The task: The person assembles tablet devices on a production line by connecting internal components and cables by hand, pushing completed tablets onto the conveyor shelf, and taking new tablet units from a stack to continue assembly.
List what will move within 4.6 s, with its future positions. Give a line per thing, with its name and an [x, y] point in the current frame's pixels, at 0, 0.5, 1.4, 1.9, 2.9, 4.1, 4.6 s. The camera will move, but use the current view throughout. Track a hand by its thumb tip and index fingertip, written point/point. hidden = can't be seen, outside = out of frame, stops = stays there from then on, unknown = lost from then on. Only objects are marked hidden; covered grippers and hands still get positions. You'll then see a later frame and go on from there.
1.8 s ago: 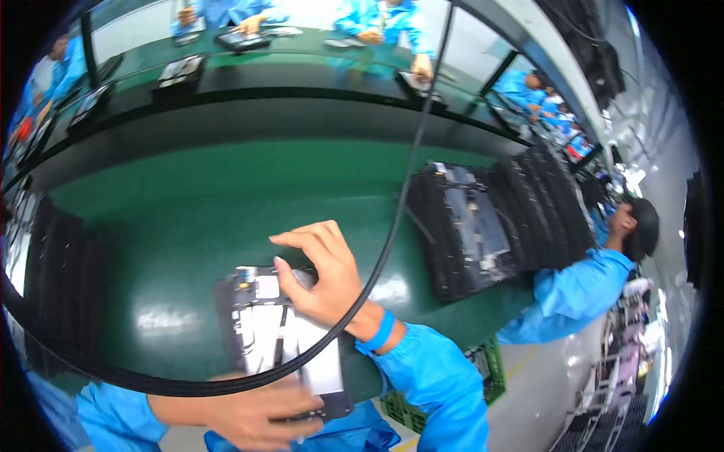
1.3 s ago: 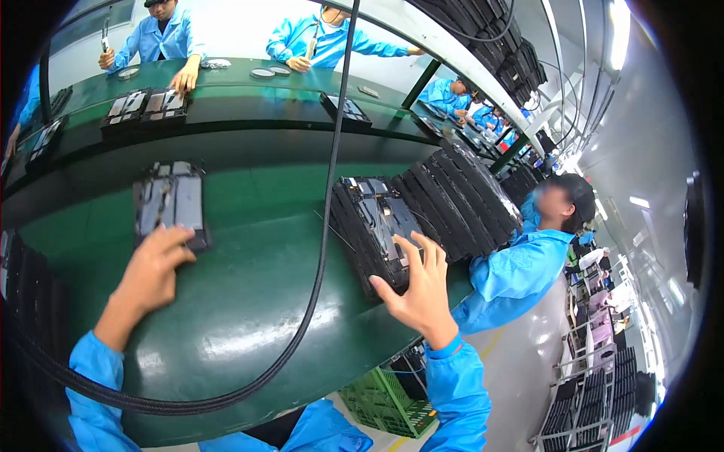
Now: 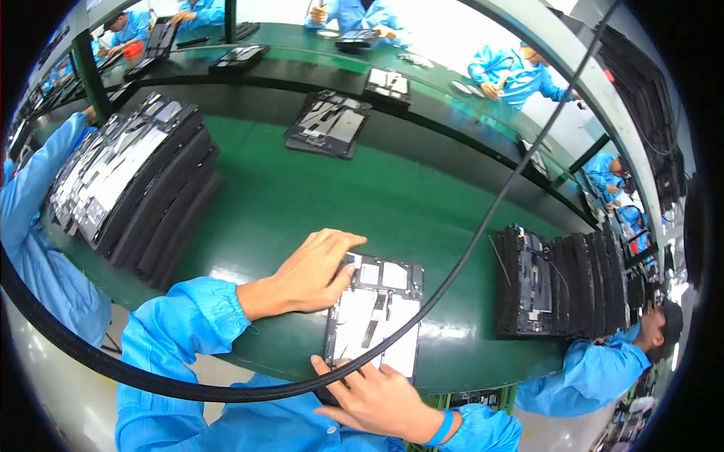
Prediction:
left hand: [347, 270]/[360, 242] [332, 292]/[366, 246] [331, 304]/[381, 255] [333, 302]/[377, 242] [328, 302]/[341, 298] [340, 316]/[348, 306] [367, 335]/[393, 322]
right hand: [334, 391]/[321, 357] [371, 280]/[380, 272] [375, 279]/[385, 277] [382, 305]/[391, 299] [387, 307]/[395, 300] [401, 302]/[407, 298] [412, 298]/[421, 298]

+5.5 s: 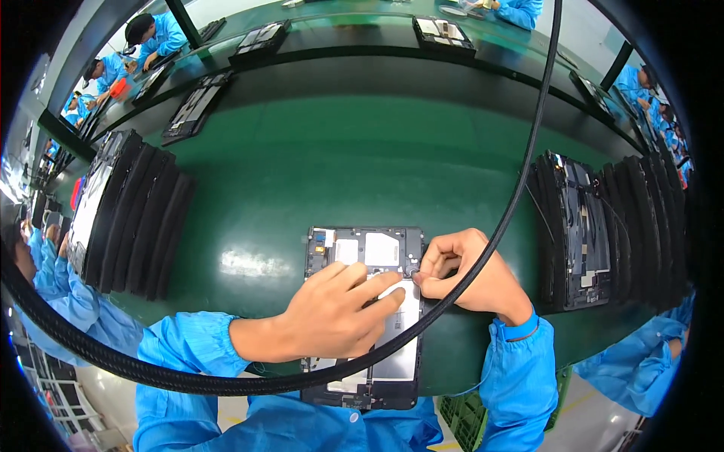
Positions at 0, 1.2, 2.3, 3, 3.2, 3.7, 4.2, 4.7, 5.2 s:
left hand: [371, 315]/[395, 293] [367, 340]/[377, 315] [381, 326]/[394, 303] [375, 325]/[389, 303] [376, 324]/[387, 304] [380, 323]/[392, 303] [320, 282]/[333, 271] [309, 379]/[302, 370] [305, 370]/[298, 358]
right hand: [419, 284]/[429, 281] [419, 290]/[430, 288] [399, 267]/[399, 254] [407, 268]/[395, 229] [420, 281]/[398, 228] [422, 284]/[402, 222] [430, 263]/[424, 220] [359, 339]/[344, 333] [347, 321]/[323, 305]

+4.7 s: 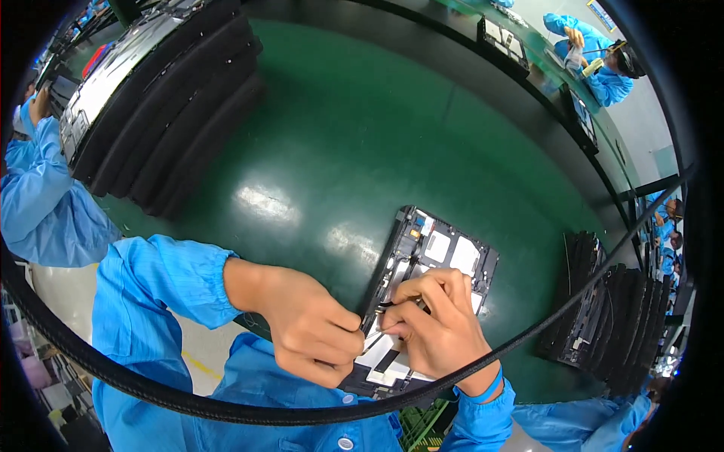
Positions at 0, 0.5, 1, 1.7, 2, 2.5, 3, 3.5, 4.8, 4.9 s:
open black tablet with silver interior: [419, 307] [412, 293] [437, 296] [450, 293] [465, 284] [485, 268] [488, 287] [449, 283] [454, 279] [455, 282]
left hand: [342, 360]/[336, 350] [341, 351]/[336, 336] [354, 339]/[346, 322] [357, 330]/[350, 317] [356, 328]/[348, 316] [361, 314]/[353, 303] [373, 286]/[369, 275] [362, 279]/[369, 267] [366, 277]/[367, 261] [365, 278]/[365, 261]
right hand: [399, 329]/[394, 322] [399, 310]/[385, 288] [404, 313]/[389, 289] [403, 304]/[389, 279] [403, 278]/[399, 263] [410, 271]/[411, 252] [413, 265]/[417, 239] [415, 263]/[422, 228] [409, 257]/[418, 221] [417, 252]/[429, 216]

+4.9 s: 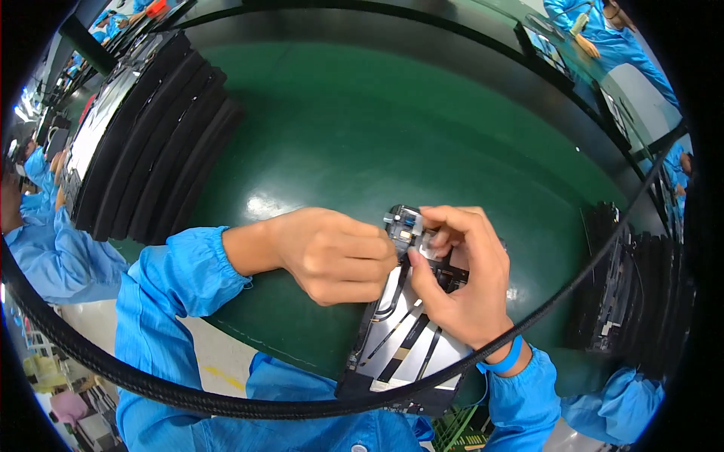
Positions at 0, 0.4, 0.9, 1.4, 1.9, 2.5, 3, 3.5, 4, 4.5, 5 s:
open black tablet with silver interior: [416, 310] [406, 322] [432, 108] [403, 67] stops
open black tablet with silver interior: [613, 282] [613, 282] [613, 282] [631, 272] [631, 247] [415, 303] [411, 303] [407, 306] [408, 311] [414, 309] [414, 305]
left hand: [368, 285]/[369, 267] [334, 430]/[353, 427] [396, 165]/[420, 167] [386, 162]/[413, 158] [405, 162]/[432, 131] [387, 219]/[414, 176] [369, 258]/[424, 193] [366, 265]/[433, 200] [370, 269]/[447, 206] [376, 266]/[444, 194] [378, 300]/[415, 299]
right hand: [421, 253]/[427, 215] [517, 217]/[523, 194] [576, 340]/[608, 319] [605, 337]/[611, 323] [617, 328]/[623, 303] [396, 304]/[389, 276] [428, 239]/[440, 231] [430, 239]/[442, 235] [431, 241]/[442, 235] [434, 249]/[446, 247] [438, 266]/[451, 265]

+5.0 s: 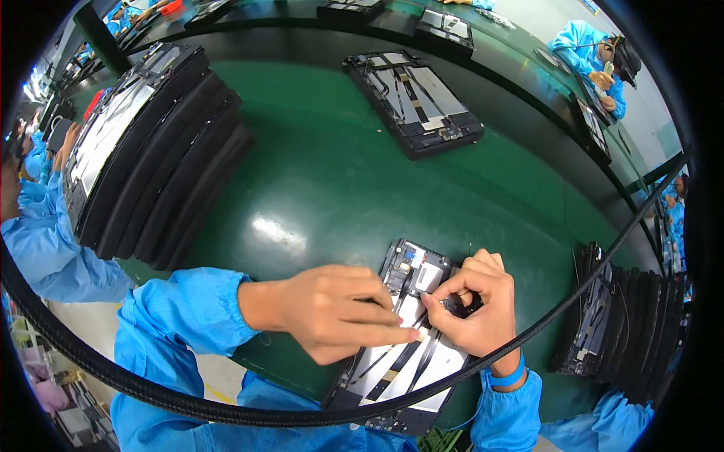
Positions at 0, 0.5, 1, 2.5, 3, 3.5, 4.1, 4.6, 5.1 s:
open black tablet with silver interior: [402, 337] [406, 338] [408, 339] [436, 344] [436, 341] [442, 343] [454, 343] [473, 353] [486, 356]
left hand: [367, 330]/[403, 332] [346, 377]/[373, 379] [357, 322]/[388, 311] [437, 382]/[472, 365] [438, 348]/[463, 336] [440, 357]/[463, 341] [459, 351]/[478, 336] [475, 359]/[490, 345] [488, 364]/[503, 349]
right hand: [427, 300]/[440, 300] [431, 311]/[445, 312] [431, 315]/[445, 315] [483, 322]/[489, 324] [484, 324]/[492, 325] [485, 324]/[493, 324] [492, 308]/[495, 305] [501, 314]/[506, 306] [517, 329]/[535, 282]

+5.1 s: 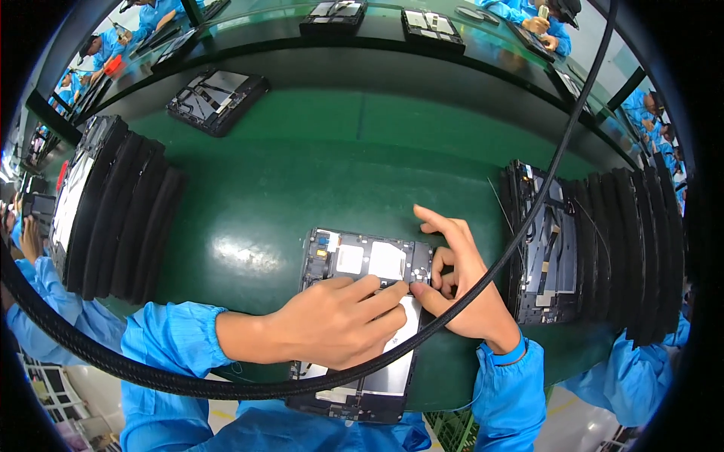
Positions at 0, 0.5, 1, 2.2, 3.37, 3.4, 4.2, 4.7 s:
open black tablet with silver interior: [361, 324] [377, 320] [395, 319] [390, 319] [403, 313] stops
left hand: [377, 337]/[386, 314] [393, 331]/[403, 309] [409, 307]/[428, 286] [327, 325]/[346, 324] [341, 374]/[339, 361] [342, 373]/[338, 360] [338, 342]/[333, 331] [341, 335]/[333, 325]
right hand: [416, 286]/[413, 215] [429, 292]/[423, 224] [441, 287]/[443, 229] [389, 315]/[382, 306] [397, 316]/[379, 305] [397, 316]/[379, 304] [389, 299]/[379, 293] [385, 294]/[379, 289]

